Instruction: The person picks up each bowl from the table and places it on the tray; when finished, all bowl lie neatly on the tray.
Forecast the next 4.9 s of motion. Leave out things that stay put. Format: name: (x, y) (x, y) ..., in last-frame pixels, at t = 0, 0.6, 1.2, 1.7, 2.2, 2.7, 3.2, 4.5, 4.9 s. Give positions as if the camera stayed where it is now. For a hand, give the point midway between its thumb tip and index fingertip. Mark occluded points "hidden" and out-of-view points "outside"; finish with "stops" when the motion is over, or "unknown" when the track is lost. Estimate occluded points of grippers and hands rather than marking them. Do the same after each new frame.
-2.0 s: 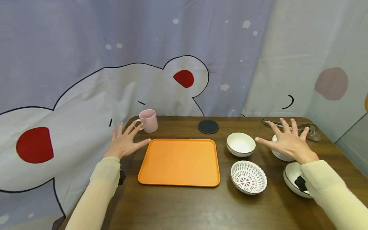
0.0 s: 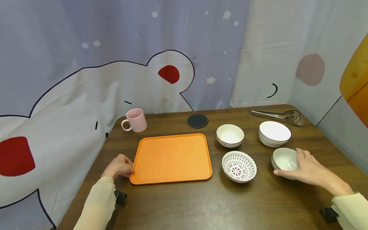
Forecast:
pale green bowl with dark rim: (289, 164) (289, 165) (288, 162) (284, 159) (275, 152) (261, 144) (247, 140) (221, 135) (213, 134)
right hand: (283, 159) (285, 161) (283, 159) (279, 156) (270, 150) (255, 142) (243, 137) (217, 133) (209, 133)

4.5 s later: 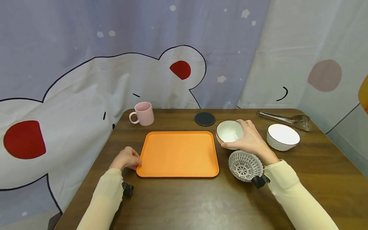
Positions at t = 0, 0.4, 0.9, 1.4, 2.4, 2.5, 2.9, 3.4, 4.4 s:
pale green bowl with dark rim: (231, 134) (223, 133) (212, 133) (203, 132) (190, 133) (189, 133) (183, 133) (174, 136) (165, 136)
right hand: (227, 132) (219, 131) (209, 131) (201, 129) (187, 131) (186, 130) (181, 132) (172, 134) (164, 129)

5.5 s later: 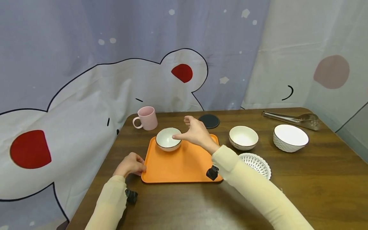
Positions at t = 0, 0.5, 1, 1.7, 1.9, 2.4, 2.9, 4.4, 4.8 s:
right hand: (177, 127) (188, 130) (201, 127) (221, 124) (228, 122) (247, 119) (260, 123) (291, 136) (289, 135)

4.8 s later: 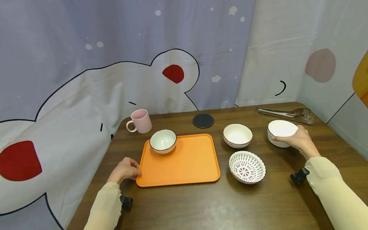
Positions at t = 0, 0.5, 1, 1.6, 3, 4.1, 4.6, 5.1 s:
white textured bowl with dark rim: (283, 134) (284, 133) (282, 131) (275, 130) (252, 126) (226, 129) (217, 129) (210, 130)
right hand: (282, 131) (281, 130) (280, 129) (273, 128) (250, 125) (225, 127) (217, 127) (210, 127)

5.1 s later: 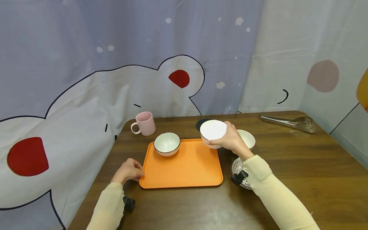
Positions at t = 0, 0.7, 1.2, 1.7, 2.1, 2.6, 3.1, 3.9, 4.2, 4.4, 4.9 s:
white textured bowl with dark rim: (214, 134) (205, 138) (203, 139) (199, 141) stops
right hand: (214, 131) (206, 134) (203, 136) (200, 138) (200, 140) (205, 138) (213, 142) (226, 150) (230, 153) (233, 156) (242, 166)

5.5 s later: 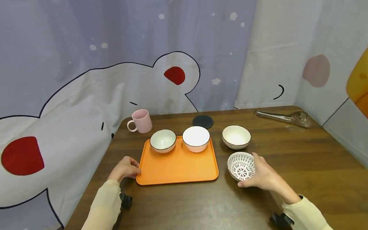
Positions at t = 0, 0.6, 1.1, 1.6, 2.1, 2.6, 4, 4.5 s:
white lattice-patterned bowl: (243, 167) (242, 164) (235, 162) (227, 160) (219, 161) (209, 161) (182, 165) (175, 165)
right hand: (242, 167) (240, 164) (234, 162) (227, 160) (218, 162) (209, 161) (183, 164) (175, 164)

